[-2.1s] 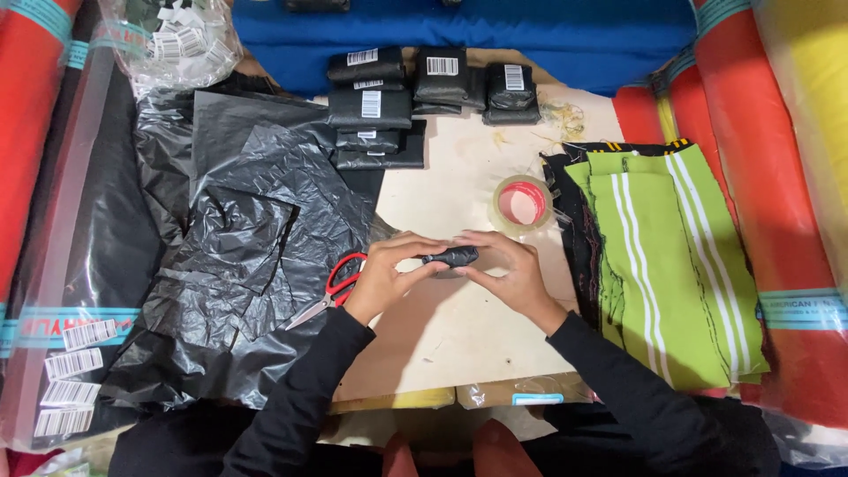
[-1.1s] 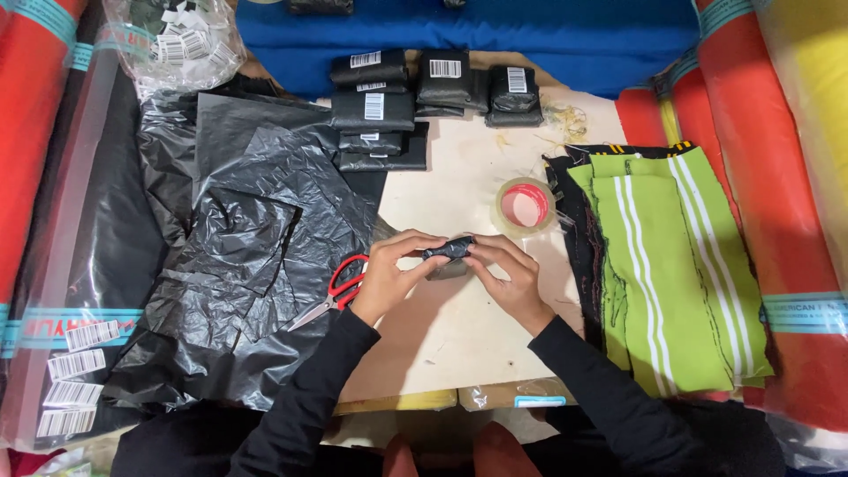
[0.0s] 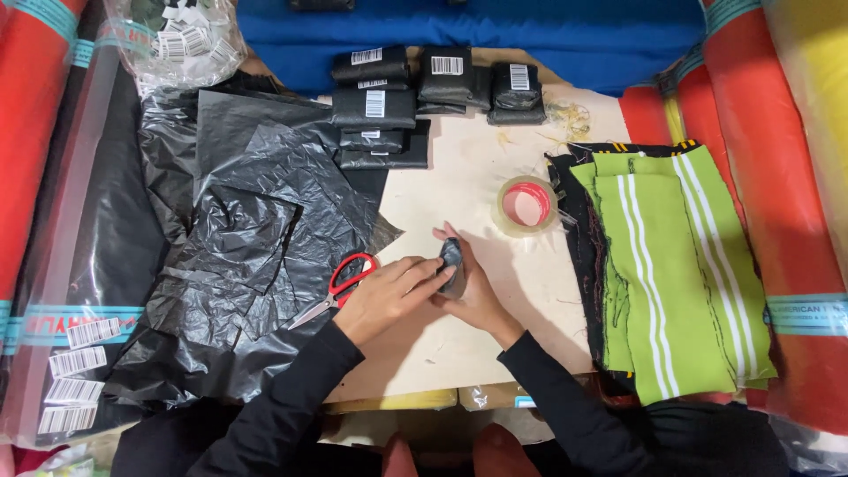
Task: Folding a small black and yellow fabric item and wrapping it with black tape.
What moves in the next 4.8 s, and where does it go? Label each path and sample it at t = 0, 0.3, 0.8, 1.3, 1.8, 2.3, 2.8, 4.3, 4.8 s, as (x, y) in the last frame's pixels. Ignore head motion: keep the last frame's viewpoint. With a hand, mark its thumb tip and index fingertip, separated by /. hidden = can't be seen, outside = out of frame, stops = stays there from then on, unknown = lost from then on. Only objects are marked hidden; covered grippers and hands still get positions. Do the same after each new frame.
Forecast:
small black plastic-wrapped packet: (452, 268) (442, 281) (434, 269) (442, 260) (441, 264) (445, 268) stops
left hand: (444, 284)/(445, 270) (433, 279)/(443, 271) (436, 279)/(413, 237) (425, 269)/(426, 253) (428, 264)/(429, 263) (425, 260)/(428, 267) (437, 270)/(433, 268) (428, 257)/(429, 267) (433, 257)/(428, 269)
right hand: (427, 298)/(448, 225) (428, 287)/(417, 264) (436, 277)/(426, 262) (441, 271)/(442, 246) (446, 260)/(444, 256) (451, 267)/(449, 261) (448, 267)/(446, 259) (446, 259)/(443, 251) (446, 265)/(442, 262)

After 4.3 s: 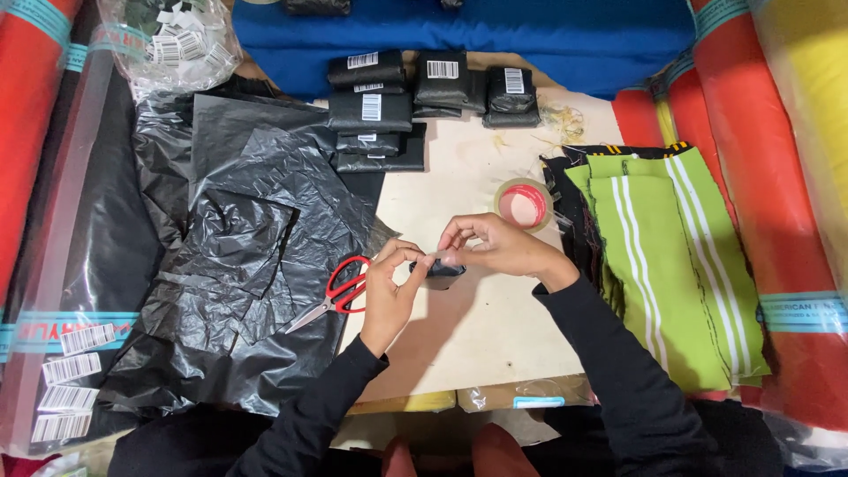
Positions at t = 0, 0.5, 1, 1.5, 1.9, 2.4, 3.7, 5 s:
small black plastic-wrapped packet: (444, 269) (445, 271) (446, 272) (447, 273) (445, 274) (439, 282) (429, 281) (454, 301)
left hand: (429, 257)/(430, 267) (434, 256)/(429, 269) (432, 255)/(427, 268) (431, 261)/(429, 264) (429, 267)/(430, 268) (430, 271)/(425, 255) (424, 276)/(421, 260) (453, 261)/(458, 252)
right hand: (447, 259)/(444, 250) (447, 264)/(442, 262) (448, 266)/(448, 266) (451, 264)/(453, 266) (450, 265)/(447, 267) (441, 277)/(436, 268) (421, 292)/(431, 273) (467, 251)/(465, 254)

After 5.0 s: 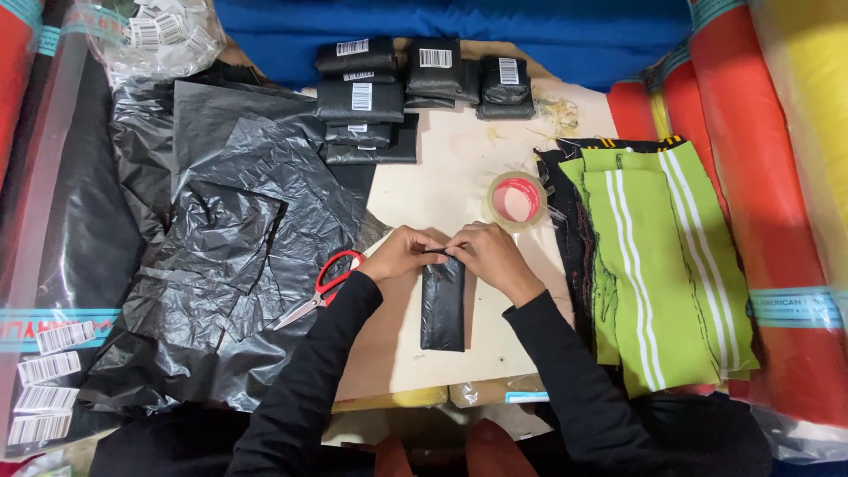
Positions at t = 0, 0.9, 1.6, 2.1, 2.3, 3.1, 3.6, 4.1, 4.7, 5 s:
small black plastic-wrapped packet: (443, 302) (444, 306) (442, 306) (439, 310) (439, 312) (431, 309) (431, 304) (445, 256) (431, 267) (432, 270)
left hand: (442, 261)/(447, 252) (436, 259)/(435, 256) (435, 264)/(429, 254) (432, 281)/(441, 262) (433, 282)/(437, 262) (435, 278)/(431, 274) (437, 274)/(431, 272) (442, 240)/(439, 233) (430, 279)/(429, 262) (438, 295)/(434, 266)
right hand: (456, 251)/(453, 254) (446, 262)/(445, 257) (436, 280)/(444, 262) (440, 283)/(445, 266) (439, 287)/(446, 267) (434, 295)/(441, 280) (446, 275)/(435, 262) (455, 232)/(452, 235) (446, 280)/(439, 268) (441, 265)/(440, 268)

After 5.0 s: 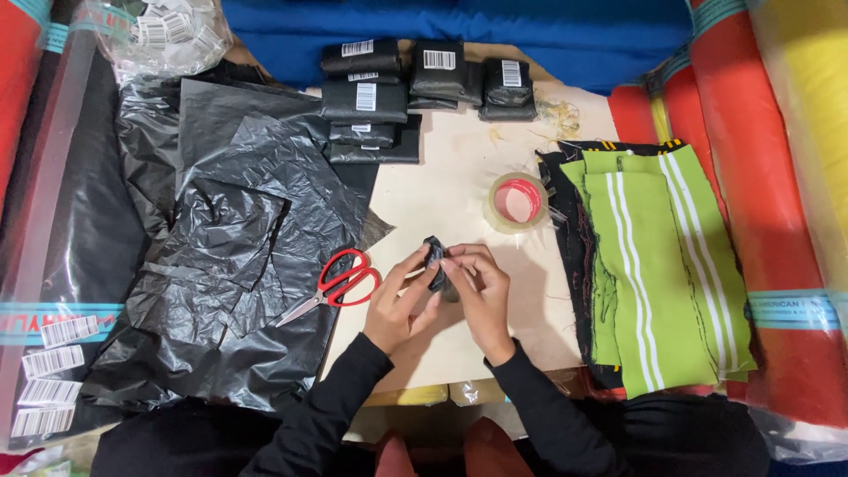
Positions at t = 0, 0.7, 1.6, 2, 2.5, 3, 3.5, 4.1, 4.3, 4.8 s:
small black plastic-wrapped packet: (437, 266) (464, 277) (464, 276) (465, 277) (464, 281) (458, 284) (450, 285) stops
left hand: (443, 291)/(439, 263) (461, 286)/(463, 276) (463, 260)/(458, 256) (469, 253)/(459, 258) (460, 266)/(453, 266) (459, 262)/(454, 265) (456, 268)/(445, 265) (458, 272)/(444, 266) (461, 273)/(445, 264) (448, 262)/(462, 229)
right hand: (446, 262)/(445, 265) (465, 273)/(469, 272) (472, 283)/(474, 278) (473, 282)/(474, 280) (476, 280)/(475, 280) (473, 282)/(472, 286) (463, 274)/(463, 285) (449, 288)/(462, 270) (445, 290)/(460, 278) (446, 290)/(456, 280)

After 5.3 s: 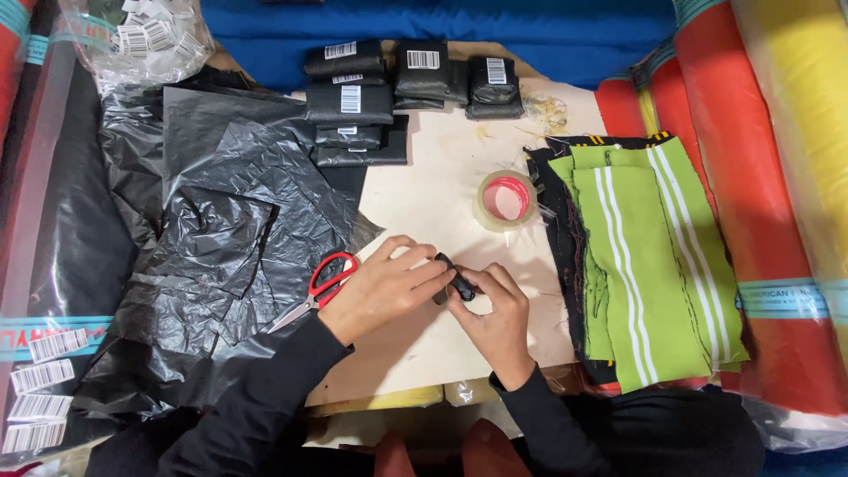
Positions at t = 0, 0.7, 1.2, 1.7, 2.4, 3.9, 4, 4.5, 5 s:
small black plastic-wrapped packet: (454, 280) (448, 281) (444, 288) (436, 291) (430, 295) stops
strip of clear tape: hidden hidden hidden (530, 237) (473, 264) (434, 286) stops
left hand: (444, 269)/(446, 275) (440, 284)/(440, 285) (437, 294)/(432, 295) (428, 298)/(426, 300) (423, 311)/(421, 308) stops
right hand: (453, 289)/(456, 273) (451, 292)/(445, 269) (507, 252)/(493, 244) (531, 239)/(544, 238) (482, 263)/(498, 244) (441, 299)/(446, 276) stops

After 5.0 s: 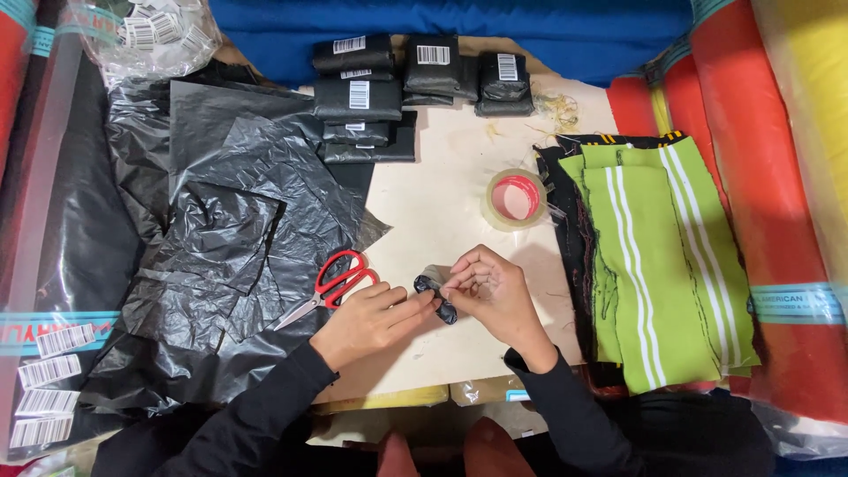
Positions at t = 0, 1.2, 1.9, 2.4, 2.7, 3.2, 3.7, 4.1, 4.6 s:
small black plastic-wrapped packet: (436, 294) (435, 294) (439, 295) (440, 295) (444, 298) (446, 302) (441, 299) (442, 297) (439, 259)
left hand: (427, 308)/(431, 309) (429, 309)/(428, 307) (418, 314)/(439, 297) (421, 312)/(442, 295) (437, 311)/(441, 307) (439, 308)/(439, 291) (429, 306)/(428, 291) (438, 300)/(425, 289) (410, 297)/(417, 282)
right hand: (447, 296)/(452, 276) (466, 277)/(451, 256) (444, 317)/(450, 302) (440, 316)/(440, 284) (440, 314)/(440, 297) (444, 309)/(442, 296) (444, 303)/(441, 291) (446, 300)/(447, 294) (443, 310)/(435, 282)

